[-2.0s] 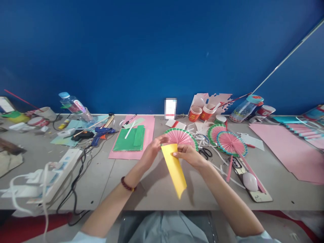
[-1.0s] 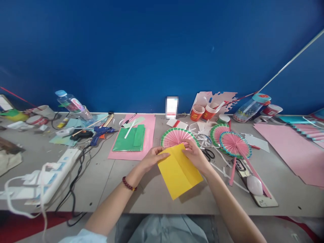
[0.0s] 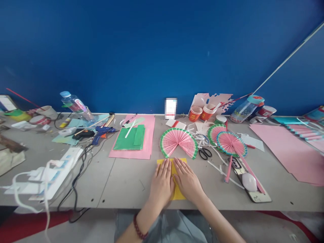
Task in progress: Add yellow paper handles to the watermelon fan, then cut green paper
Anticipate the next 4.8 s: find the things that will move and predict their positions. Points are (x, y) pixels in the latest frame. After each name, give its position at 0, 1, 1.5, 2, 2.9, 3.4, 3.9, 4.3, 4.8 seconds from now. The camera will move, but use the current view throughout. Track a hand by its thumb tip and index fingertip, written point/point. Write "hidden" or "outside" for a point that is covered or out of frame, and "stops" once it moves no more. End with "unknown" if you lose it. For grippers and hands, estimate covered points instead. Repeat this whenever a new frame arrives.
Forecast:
yellow paper sheet: (175, 181) (177, 183) (176, 185) (174, 184) (174, 184) (174, 184) (177, 184) (172, 180) (169, 155)
left hand: (171, 176)/(173, 162) (167, 176)/(171, 163) (169, 173)/(170, 162) (169, 173)/(171, 162) (170, 173)/(171, 161) (170, 173)/(171, 161) (171, 181)/(173, 176) (165, 177)/(169, 178) (170, 146)/(170, 146)
right hand: (176, 174)/(172, 161) (178, 172)/(172, 162) (176, 172)/(172, 161) (176, 172)/(172, 161) (176, 173)/(172, 161) (177, 173)/(172, 161) (178, 167)/(174, 161) (176, 171)/(174, 169) (174, 145)/(172, 146)

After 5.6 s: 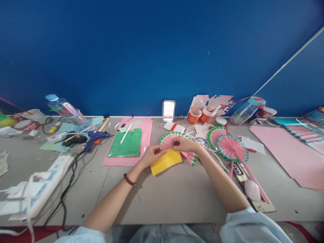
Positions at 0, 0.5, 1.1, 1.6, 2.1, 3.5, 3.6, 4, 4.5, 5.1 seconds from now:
right hand: (175, 148)/(173, 149) (178, 145)/(176, 144) (171, 151)/(169, 152) (172, 152)/(171, 153) (174, 152)/(173, 152) (176, 151)/(174, 151) (178, 149)/(177, 149) (181, 142)/(179, 140) (176, 148)/(175, 149) (174, 151)/(174, 152)

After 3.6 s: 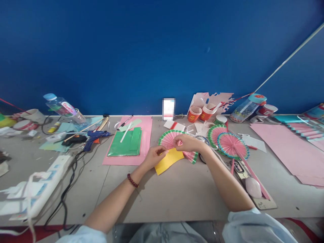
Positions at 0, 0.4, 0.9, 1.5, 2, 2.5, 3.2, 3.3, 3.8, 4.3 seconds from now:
yellow paper sheet: (168, 161) (169, 157) (171, 162) (170, 163) (172, 161) (181, 155) (181, 150) (177, 154) (170, 164) (168, 165)
right hand: (178, 148)/(177, 148) (181, 140)/(179, 139) (176, 146)/(175, 148) (174, 149)/(174, 151) (176, 146)/(175, 148) (185, 142)/(183, 143) (187, 138)/(187, 138) (182, 141)/(182, 141) (173, 149)/(173, 150) (171, 150)/(169, 151)

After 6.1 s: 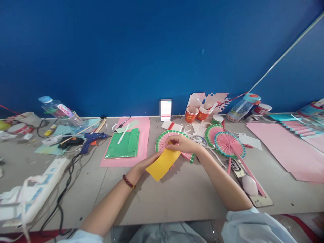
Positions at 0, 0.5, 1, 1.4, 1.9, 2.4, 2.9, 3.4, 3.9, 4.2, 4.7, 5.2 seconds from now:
yellow paper sheet: (163, 163) (161, 149) (160, 148) (162, 149) (171, 158) (174, 200) (176, 197) (174, 198) stops
left hand: (165, 150)/(173, 157) (158, 142)/(167, 147) (156, 142)/(165, 145) (159, 145)/(159, 138) (161, 145)/(154, 132) (156, 184)/(161, 176) (166, 191)/(170, 177) (166, 189)/(170, 174) (166, 188)/(169, 172) (166, 188)/(169, 172) (167, 186)/(170, 170) (166, 187)/(169, 169)
right hand: (167, 146)/(166, 148) (166, 145)/(166, 137) (164, 141)/(166, 142) (166, 141)/(164, 136) (181, 147)/(179, 135) (184, 176)/(180, 169) (183, 181)/(175, 170) (176, 186)/(169, 172) (174, 187)/(170, 172) (174, 187)/(170, 173) (175, 185)/(168, 171) (173, 185)/(168, 171)

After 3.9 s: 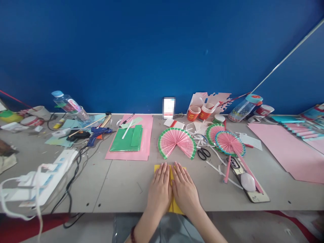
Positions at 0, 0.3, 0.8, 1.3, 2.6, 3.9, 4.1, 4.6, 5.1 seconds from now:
yellow paper sheet: (172, 189) (172, 188) (174, 190) (172, 189) (172, 186) (178, 177) (178, 180) (179, 180) (192, 179)
right hand: (174, 181)/(171, 167) (175, 181)/(171, 168) (175, 179)/(169, 165) (173, 179)/(169, 166) (174, 180)/(171, 166) (174, 179)/(172, 165) (176, 180)/(173, 168) (177, 183)/(174, 168) (190, 182)/(188, 167)

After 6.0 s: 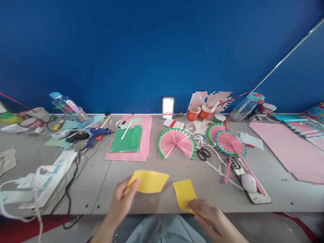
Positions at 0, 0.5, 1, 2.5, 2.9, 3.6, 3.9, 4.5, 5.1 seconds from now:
yellow paper sheet: (185, 195) (172, 162) (166, 146) (160, 166) (161, 167) stops
yellow paper half piece: (149, 182) (142, 137) stops
left hand: (138, 181)/(143, 173) (135, 134)/(131, 125) (160, 147)/(162, 150) (168, 156)/(168, 158) stops
right hand: (197, 216)/(186, 207) (183, 145)/(180, 146) (177, 145)/(173, 143) (168, 154)/(168, 155) (168, 154)/(170, 156) (170, 155)/(168, 150) (171, 155)/(169, 151) (171, 154)/(169, 151) (172, 151)/(169, 150)

